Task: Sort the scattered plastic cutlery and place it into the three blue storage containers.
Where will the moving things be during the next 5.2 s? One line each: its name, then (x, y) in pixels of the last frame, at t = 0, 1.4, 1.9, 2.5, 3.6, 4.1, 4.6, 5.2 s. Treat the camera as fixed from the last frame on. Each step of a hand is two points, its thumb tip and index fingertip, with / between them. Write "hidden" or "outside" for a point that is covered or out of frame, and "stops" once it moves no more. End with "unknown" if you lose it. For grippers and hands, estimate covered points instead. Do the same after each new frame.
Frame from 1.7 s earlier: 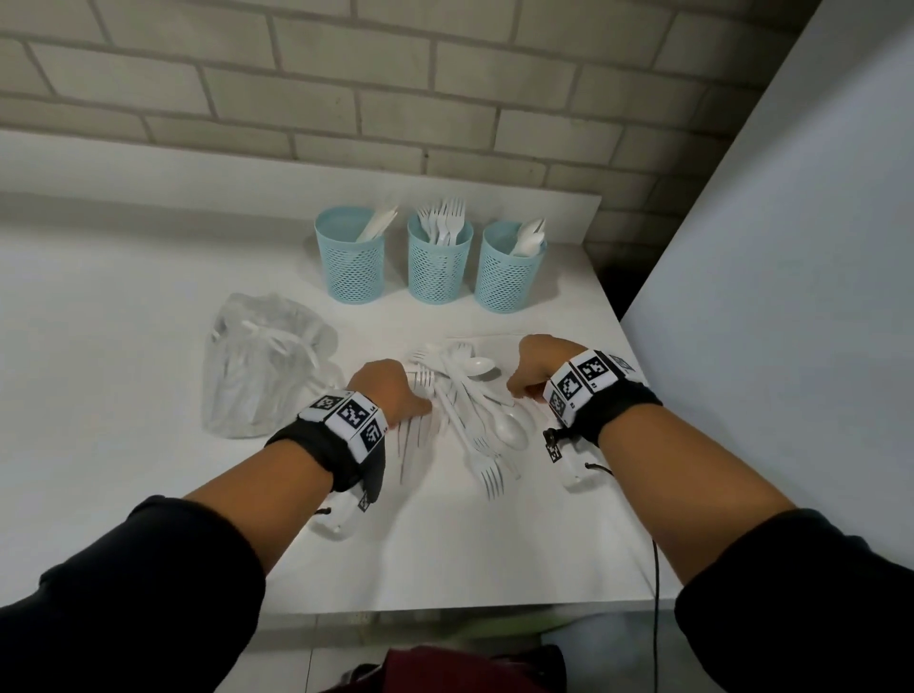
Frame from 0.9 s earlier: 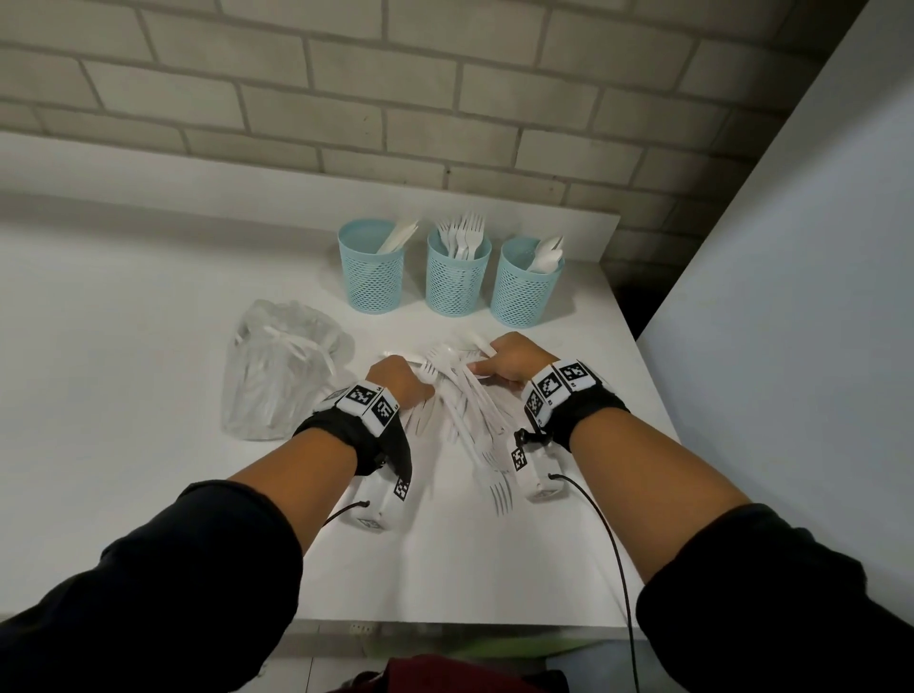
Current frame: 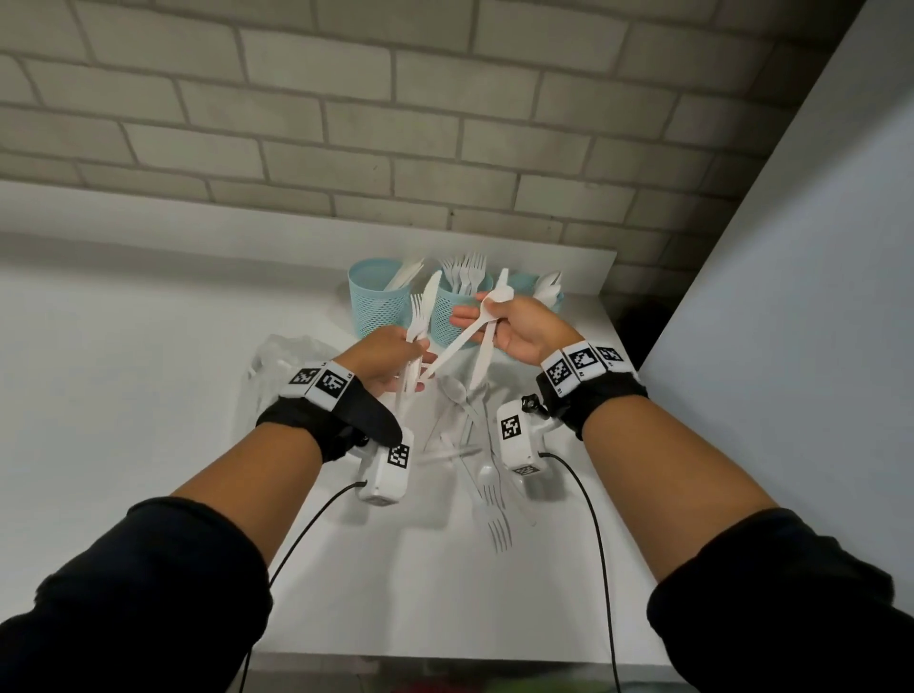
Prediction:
white plastic spoon: (468, 332) (452, 324) (568, 248) hidden hidden hidden hidden hidden
white plastic knife: (423, 326) (436, 328) (451, 319) (441, 325) (429, 312) (422, 250) (399, 254) hidden
white plastic knife: (488, 334) (453, 345) (472, 312) (465, 322) (425, 298) (429, 246) (403, 249) hidden
white plastic fork: (413, 350) (424, 359) (433, 350) (426, 360) (421, 360) (392, 349) (379, 330) (416, 325)
left hand: (427, 343)/(431, 345) (447, 345)/(455, 339) (458, 338)/(469, 334) (451, 338)/(463, 340) (440, 323)/(450, 325) (396, 294)/(414, 306) (363, 279)/(397, 285) (417, 295)/(417, 289)
right hand: (485, 305)/(476, 301) (457, 310)/(461, 314) (609, 226)/(607, 226) (494, 269)/(483, 256) (420, 306)/(421, 315) (422, 248)/(419, 253) (393, 262)/(389, 256) (412, 281)/(427, 299)

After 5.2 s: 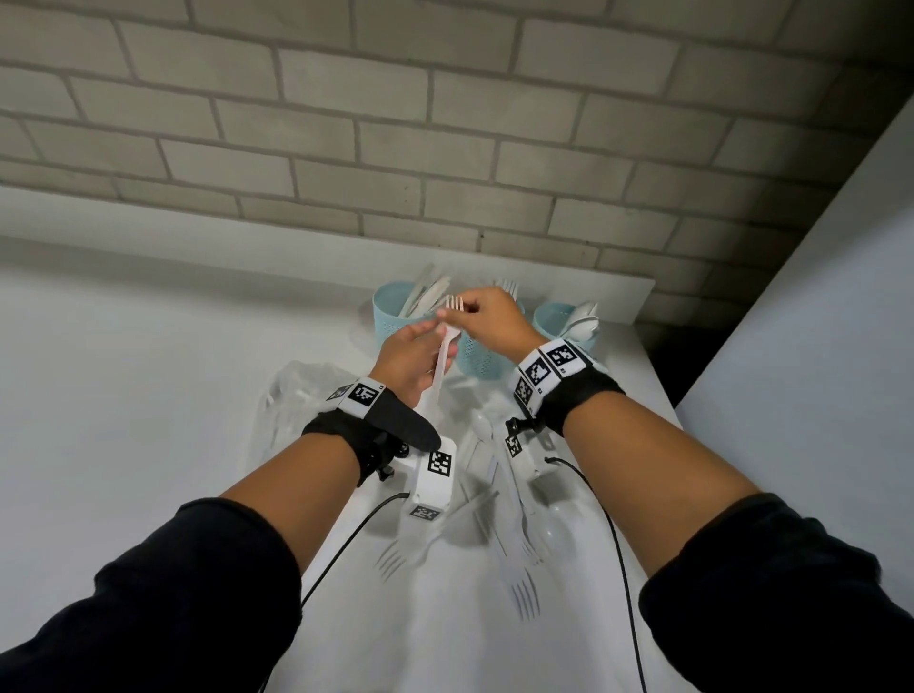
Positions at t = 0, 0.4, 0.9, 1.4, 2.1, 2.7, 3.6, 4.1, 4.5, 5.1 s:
white plastic fork: (443, 357) (533, 289) hidden hidden hidden hidden hidden hidden hidden hidden
white plastic spoon: hidden (486, 441) (486, 441) (486, 441) (486, 441) (486, 441) (476, 410) (473, 357) (472, 345) (457, 378)
white plastic fork: hidden hidden hidden hidden hidden hidden hidden (489, 358) (480, 363) (466, 369)
left hand: (445, 326)/(445, 319) (470, 376)/(474, 378) (472, 496)/(425, 490) (457, 538)/(434, 490) (453, 482)/(432, 496) (487, 464)/(449, 443) (470, 427)/(474, 437) (475, 382)/(485, 385) (474, 336)/(490, 354) (467, 349)/(489, 364)
right hand: (440, 310)/(455, 330) (580, 244)/(569, 245) (521, 294)/(514, 289) (550, 422)/(544, 405) (567, 462)/(572, 458) (506, 428)/(523, 443) (479, 416)/(497, 425) (491, 360)/(494, 371) (480, 339)/(480, 344) (479, 349)/(508, 306)

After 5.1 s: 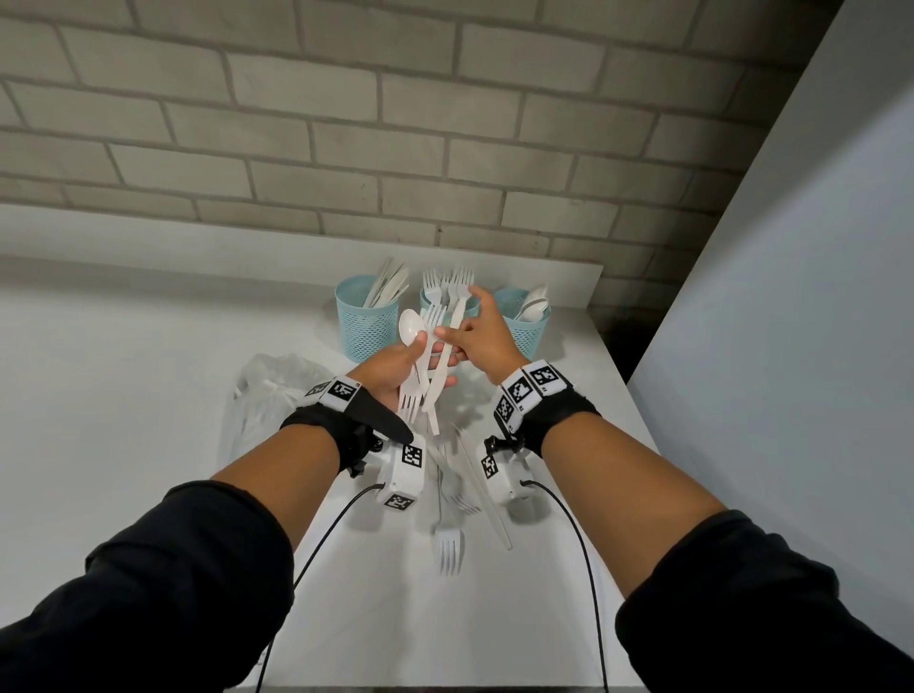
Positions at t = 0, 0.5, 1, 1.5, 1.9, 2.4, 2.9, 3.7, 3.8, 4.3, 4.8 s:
white plastic knife: (444, 360) (430, 375) (451, 303) (434, 302) (419, 232) (382, 284) hidden hidden hidden hidden hidden
white plastic spoon: (418, 360) (410, 367) (398, 348) (390, 350) (371, 340) (368, 347) (402, 348) (394, 331) (401, 335) (394, 337) (410, 342)
white plastic fork: (427, 351) (421, 350) (410, 340) (395, 326) (376, 328) (383, 323) (424, 324) (398, 312) (409, 313) (406, 324) (421, 319)
white plastic fork: (413, 386) (403, 390) (393, 384) (387, 361) (370, 352) (372, 357) (411, 339) (446, 333) (455, 343) (464, 302) (429, 322)
left hand: (426, 332)/(449, 346) (413, 336)/(435, 350) (428, 338)/(423, 349) (396, 313)/(423, 327) (388, 320)/(397, 313) (386, 328)/(403, 324) (420, 329)/(441, 328) (410, 303)/(411, 304) (421, 305)/(424, 307) (415, 320)/(428, 315) (422, 312)/(444, 307)
right hand: (438, 332)/(464, 292) (428, 347)/(448, 350) (462, 312)/(458, 331) (424, 297)/(412, 311) (405, 239)/(399, 234) (389, 259)/(397, 241) (420, 272)/(435, 291) (486, 340)/(479, 335) (475, 356)/(467, 351) (473, 300)/(453, 316) (422, 329)/(417, 333)

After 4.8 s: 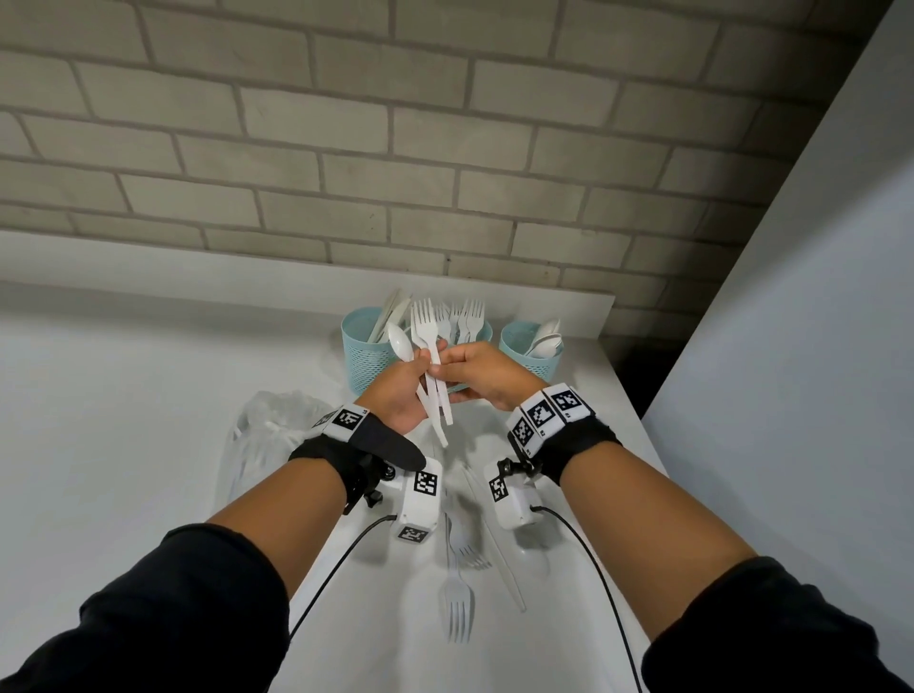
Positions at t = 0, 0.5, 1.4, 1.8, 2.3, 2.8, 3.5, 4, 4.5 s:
white plastic spoon: (418, 383) (405, 387) (441, 379) (554, 290) hidden hidden hidden hidden hidden
white plastic fork: (430, 357) (485, 284) hidden hidden hidden hidden hidden hidden hidden
white plastic fork: (438, 360) (489, 287) hidden hidden hidden hidden hidden hidden hidden
white plastic fork: (454, 580) (454, 580) (454, 580) (454, 580) (454, 580) (454, 580) (478, 554) (431, 454) (425, 421)
white plastic fork: (460, 533) (460, 533) (460, 533) (460, 533) (460, 533) (463, 540) (467, 541) (427, 464) (418, 446)
white plastic knife: (501, 556) (501, 556) (501, 556) (501, 556) (501, 556) (501, 556) (508, 514) (513, 488) (461, 431)
pair of white plastic spoons: (522, 533) (522, 533) (522, 533) (522, 533) (522, 533) (522, 533) (523, 511) (524, 497) (462, 459)
left hand: (431, 350)/(453, 344) (414, 346)/(428, 356) (444, 367)/(450, 363) (453, 411)/(463, 414) (427, 480)/(432, 445) (441, 542)/(473, 513) (449, 529)/(456, 515) (432, 453)/(433, 458) (454, 433)/(440, 453)
right hand: (431, 368)/(426, 372) (478, 294)/(480, 276) (444, 336)/(440, 333) (591, 256)/(581, 254) (529, 310)/(527, 287) (485, 512)/(514, 500) (501, 496)/(513, 493) (508, 470)/(495, 469) (454, 430)/(445, 438)

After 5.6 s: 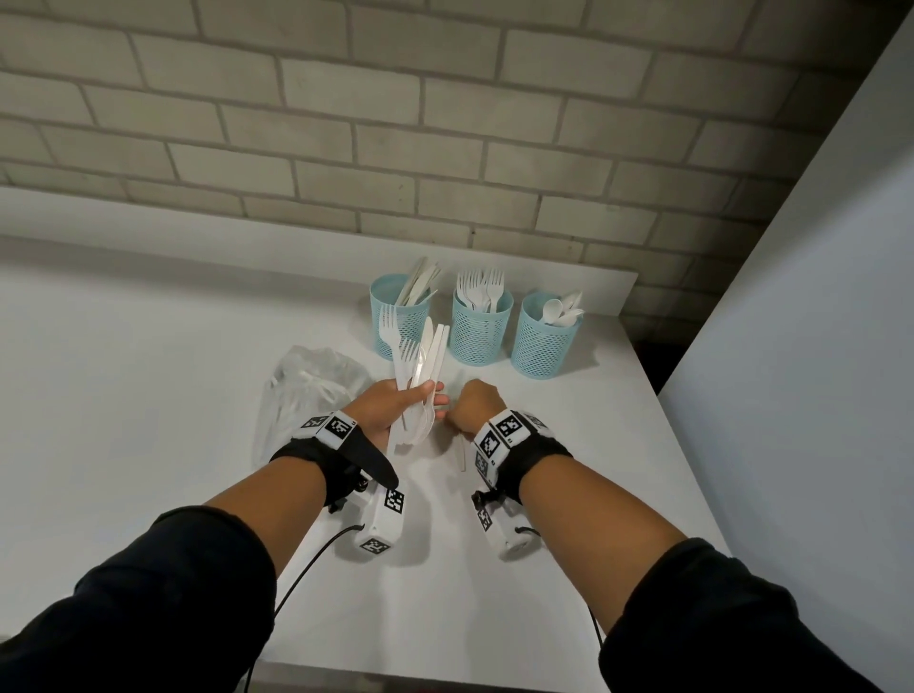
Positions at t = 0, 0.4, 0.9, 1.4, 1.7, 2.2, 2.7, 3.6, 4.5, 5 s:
white plastic fork: (394, 357) (392, 366) (395, 367) (399, 369) (397, 362) (372, 318) (333, 321) (357, 312) (408, 330) (437, 323)
white plastic fork: (403, 386) (400, 390) (408, 394) (411, 397) (410, 386) (391, 346) (367, 346) (375, 347) (422, 359) (441, 353)
white plastic knife: (423, 364) (416, 363) (426, 367) (447, 366) (445, 356) (473, 255) (435, 232) hidden hidden hidden
white plastic knife: (463, 440) (467, 391) (489, 338) (490, 348) (479, 328) (498, 249) (450, 225) hidden hidden hidden
pair of white plastic spoons: (428, 383) (430, 388) (437, 394) (438, 399) (434, 389) (417, 342) (388, 324) (403, 340) (511, 368) (536, 318)
left hand: (431, 386)/(442, 389) (430, 397)/(437, 392) (442, 400)/(447, 398) (442, 406)/(453, 400) (439, 397)/(446, 385) (419, 349)/(421, 340) (391, 330)/(395, 329) (407, 349)/(417, 336) (451, 343)/(457, 341) (449, 315)/(475, 344)
right hand: (457, 418)/(460, 418) (466, 393)/(468, 394) (466, 346)/(462, 344) (459, 337)/(462, 339) (461, 318)/(452, 323) (489, 235)/(479, 234) (434, 218)/(425, 215) (394, 273)/(392, 273) (496, 370)/(486, 373) (527, 304)/(514, 308)

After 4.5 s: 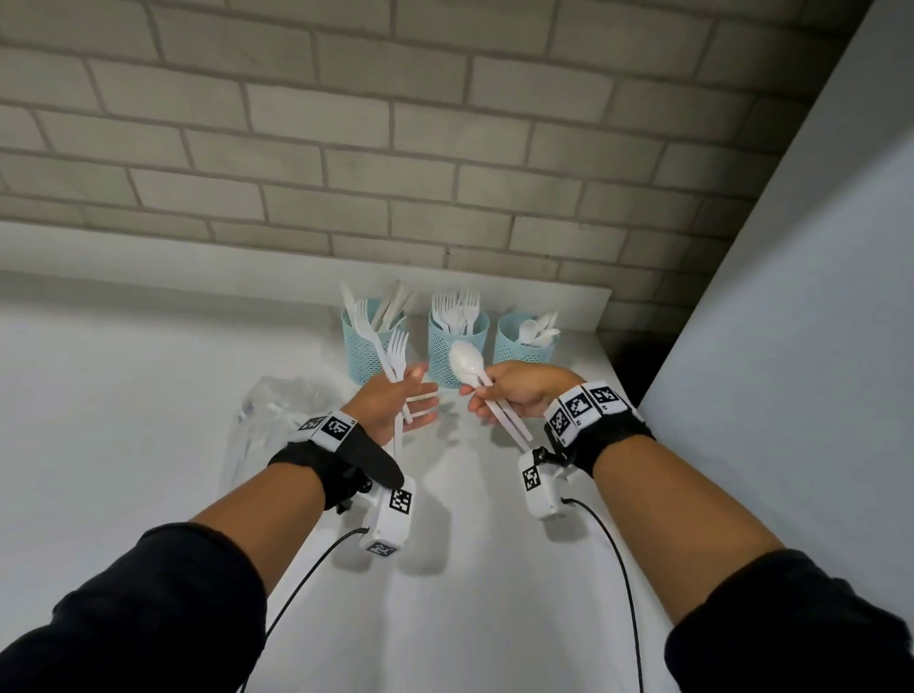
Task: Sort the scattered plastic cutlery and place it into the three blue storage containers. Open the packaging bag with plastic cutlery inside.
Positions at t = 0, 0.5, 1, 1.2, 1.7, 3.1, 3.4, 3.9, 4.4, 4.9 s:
clear plastic cutlery bag: (276, 424) (276, 424) (276, 424) (276, 424) (276, 424) (298, 444) (301, 448) (328, 448) (457, 455) (458, 458)
white plastic fork: (381, 357) (411, 350) (418, 353) (420, 349) (428, 387) hidden hidden hidden hidden hidden
white plastic fork: (397, 386) (417, 379) (422, 375) (422, 374) (439, 389) hidden hidden hidden hidden hidden
pair of white plastic spoons: (488, 391) (512, 340) (547, 288) hidden hidden hidden hidden hidden hidden hidden
left hand: (427, 369)/(433, 366) (423, 341)/(452, 368) (436, 344)/(452, 366) (420, 336)/(450, 360) (450, 337)/(466, 352) (308, 431)/(271, 387) (313, 435)/(281, 399) (344, 398)/(320, 392) (458, 415)/(459, 395) (449, 414)/(454, 406)
right hand: (473, 395)/(463, 398) (503, 326)/(490, 330) (534, 276)/(546, 263) (538, 289)/(560, 258) (424, 319)/(422, 340) (444, 282)/(459, 252) (425, 287)/(434, 256) (414, 316)/(407, 301) (450, 437)/(457, 398) (465, 432)/(454, 414)

